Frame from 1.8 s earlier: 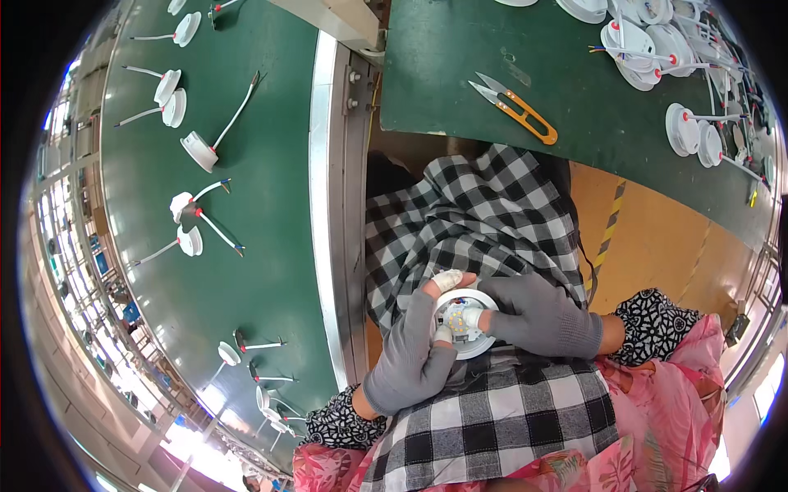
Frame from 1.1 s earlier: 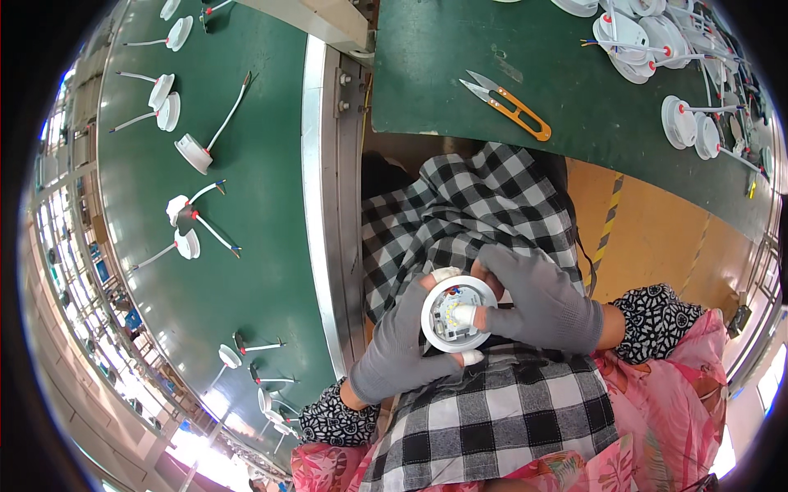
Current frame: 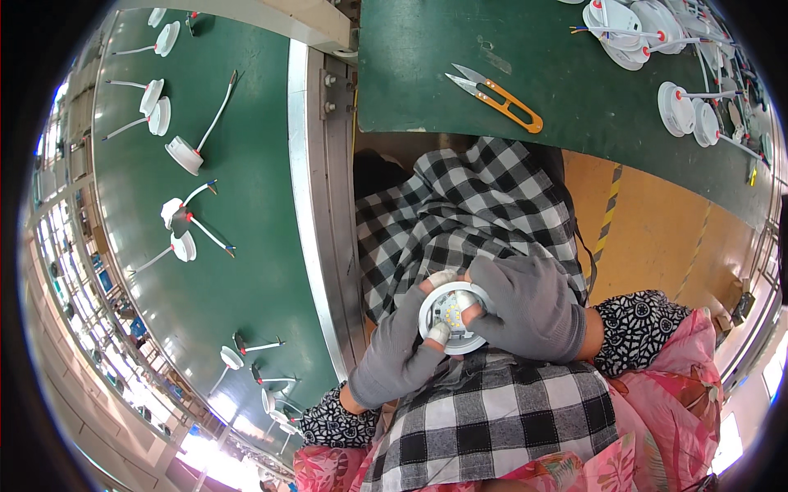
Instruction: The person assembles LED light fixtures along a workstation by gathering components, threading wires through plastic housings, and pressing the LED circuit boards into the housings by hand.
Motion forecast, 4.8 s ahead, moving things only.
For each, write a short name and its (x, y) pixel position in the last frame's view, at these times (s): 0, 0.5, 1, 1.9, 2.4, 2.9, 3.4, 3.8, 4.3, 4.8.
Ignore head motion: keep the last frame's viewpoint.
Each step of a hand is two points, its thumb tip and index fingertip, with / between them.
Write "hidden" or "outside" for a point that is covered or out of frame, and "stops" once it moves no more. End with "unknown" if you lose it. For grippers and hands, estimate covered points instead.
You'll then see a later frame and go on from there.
white round housing with LED board: (456, 317) (450, 316) (453, 317) (473, 314) (471, 304) (469, 312) (474, 319) (462, 302) (462, 304) (469, 310)
left hand: (442, 329)/(448, 273) (429, 319)/(439, 275) (431, 319)/(441, 273) (469, 321)/(467, 280) (463, 311)/(474, 281) (461, 314)/(461, 271) (482, 323)/(470, 282) (469, 311)/(473, 277) (452, 298)/(450, 270) (463, 301)/(467, 280)
right hand: (465, 316)/(478, 280) (463, 308)/(478, 275) (463, 308)/(451, 281) (483, 309)/(466, 283) (484, 299)/(478, 291) (486, 305)/(478, 291) (485, 310)/(482, 290) (488, 292)/(475, 291) (480, 300)/(480, 273) (481, 299)/(480, 272)

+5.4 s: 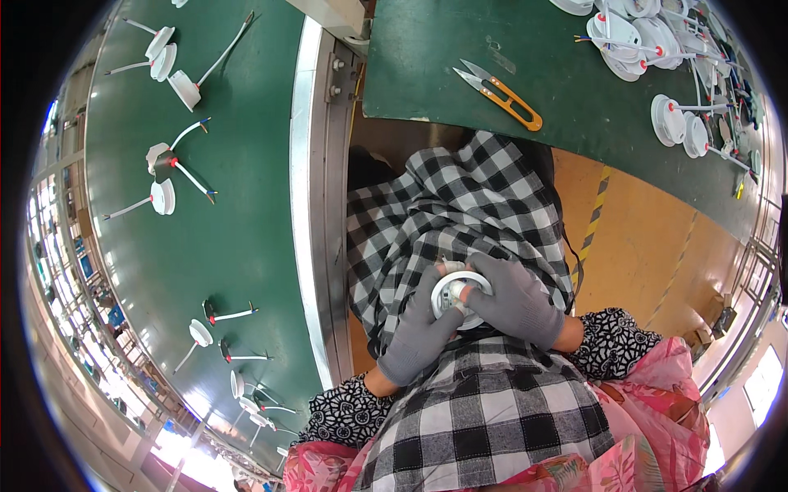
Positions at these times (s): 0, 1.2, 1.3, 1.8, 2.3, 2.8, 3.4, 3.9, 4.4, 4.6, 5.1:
white round housing with LED board: (462, 300) (467, 296) (468, 296) (467, 297) (454, 291) (450, 297) (454, 298) (455, 294) (456, 290) (458, 287) (472, 284)
left hand: (461, 307)/(456, 267) (460, 292)/(459, 274) (459, 289)/(459, 272) (459, 290)/(461, 274) (446, 283)/(450, 266) (455, 290)/(450, 267) (459, 292)/(452, 268) (453, 291)/(451, 268) (452, 294)/(453, 265) (448, 296)/(446, 261) (454, 302)/(451, 272)
right hand: (465, 291)/(471, 273) (479, 287)/(477, 272) (476, 285)/(474, 272) (474, 285)/(475, 275) (482, 302)/(470, 273) (476, 309)/(465, 279) (476, 309)/(468, 280) (480, 307)/(465, 277) (486, 297)/(464, 268) (488, 293)/(463, 263) (499, 270)/(469, 252)

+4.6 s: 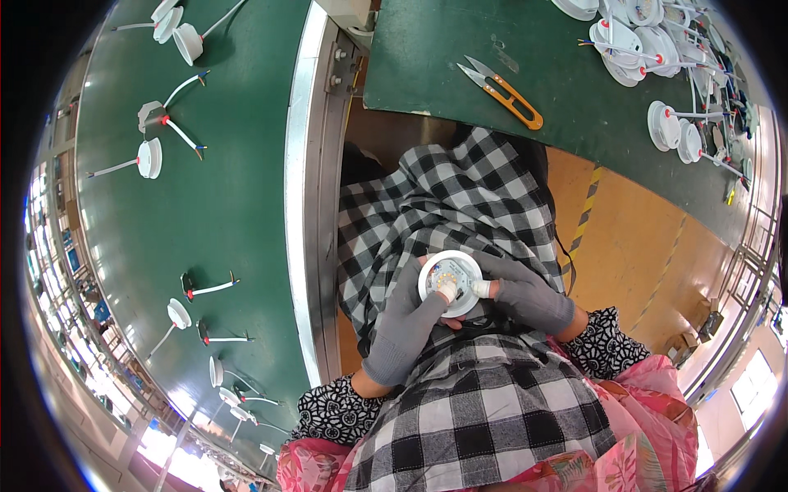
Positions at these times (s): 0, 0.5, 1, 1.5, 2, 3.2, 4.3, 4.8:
white round housing with LED board: (451, 283) (466, 280) (469, 276) (457, 261) (451, 275) (448, 288) (442, 279) (112, 279)
left hand: (441, 291)/(439, 257) (446, 297)/(444, 268) (444, 278)/(444, 258) (430, 270)/(431, 246) (444, 280)/(437, 238) (437, 277)/(445, 264) (431, 280)/(436, 246) (108, 284)/(96, 270)
right hand: (482, 289)/(456, 259) (495, 263)/(463, 247) (484, 259)/(458, 238) (480, 265)/(464, 239) (476, 275)/(461, 244) (461, 292)/(468, 264) (477, 258)/(453, 246) (529, 114)/(521, 108)

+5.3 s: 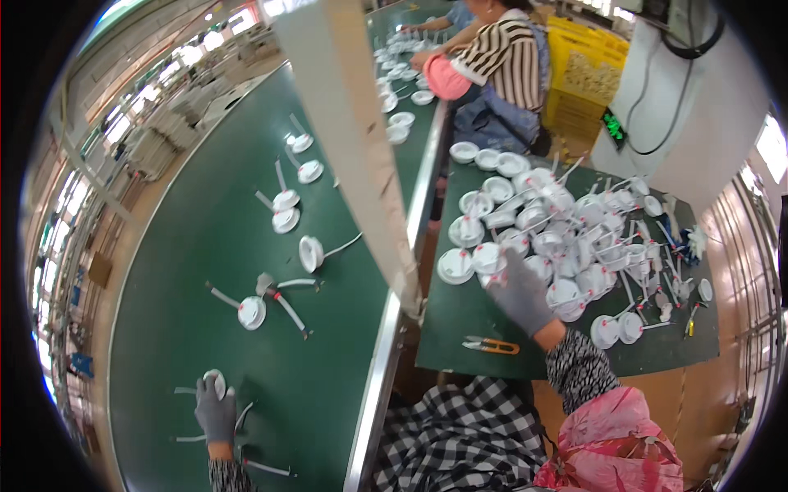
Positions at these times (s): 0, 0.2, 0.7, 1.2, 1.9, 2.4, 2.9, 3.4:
LED circuit board with wire: (265, 283) (265, 283) (265, 283) (265, 283) (257, 314) (331, 393) (447, 377) (571, 337)
left hand: (224, 394)/(213, 378) (260, 422)/(250, 407) (181, 440)/(178, 434) (242, 327)/(235, 305) (260, 318)/(258, 313) (357, 406)/(347, 393) (423, 415)/(426, 396) (490, 330)/(457, 340)
right hand: (490, 283)/(502, 257) (484, 348)/(491, 320) (523, 346)/(526, 317) (447, 392)/(444, 378) (421, 400)/(420, 387) (342, 404)/(329, 380) (469, 397)/(467, 386) (592, 329)/(582, 348)

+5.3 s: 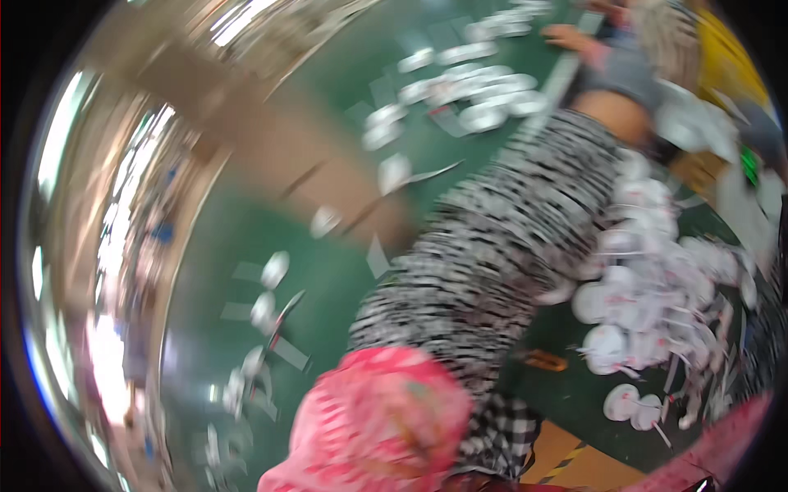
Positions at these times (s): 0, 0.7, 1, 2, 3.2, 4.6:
empty white round housing: hidden hidden hidden (633, 160) (658, 93) (736, 212)
empty white round housing: (588, 186) (588, 186) (588, 186) (588, 186) (588, 186) (647, 175)
left hand: (639, 118)/(626, 111) (246, 449)/(244, 447) (265, 342)/(267, 330) (559, 173)/(575, 170) (557, 189)/(568, 181) (625, 149)/(636, 135)
right hand: (714, 117)/(711, 108) (294, 420)/(307, 411) (296, 457)/(299, 453) (634, 162)/(630, 156) (662, 97)/(666, 97) (742, 209)/(738, 220)

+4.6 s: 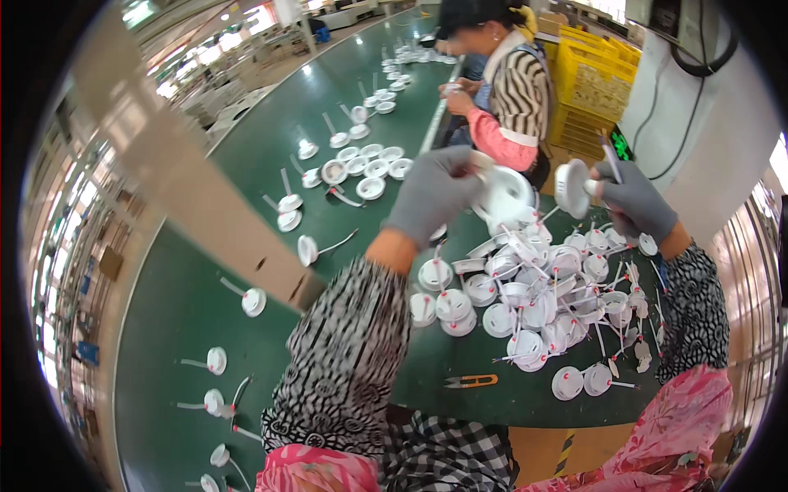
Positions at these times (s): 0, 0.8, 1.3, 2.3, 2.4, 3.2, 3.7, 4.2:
empty white round housing: (571, 188) outside hidden hidden hidden outside hidden hidden
empty white round housing: (502, 197) outside outside outside outside outside hidden hidden
empty white round housing: (436, 230) (436, 230) (436, 230) (431, 232) (431, 229) (306, 471) hidden hidden
empty white round housing: (500, 221) (500, 221) (500, 221) (488, 192) (487, 183) (357, 463) (273, 471) hidden
left hand: (482, 185)/(490, 172) outside (405, 399)/(395, 368) (414, 220)/(412, 222) (413, 220)/(411, 222) outside/(275, 483) (292, 416)/(295, 391) (389, 279)/(378, 255)
right hand: (594, 186)/(597, 196) (286, 487)/(289, 479) (509, 194)/(515, 189) (500, 182)/(499, 181) (498, 173)/(497, 171) (374, 435)/(372, 425) (271, 457)/(273, 449) (496, 451)/(482, 448)

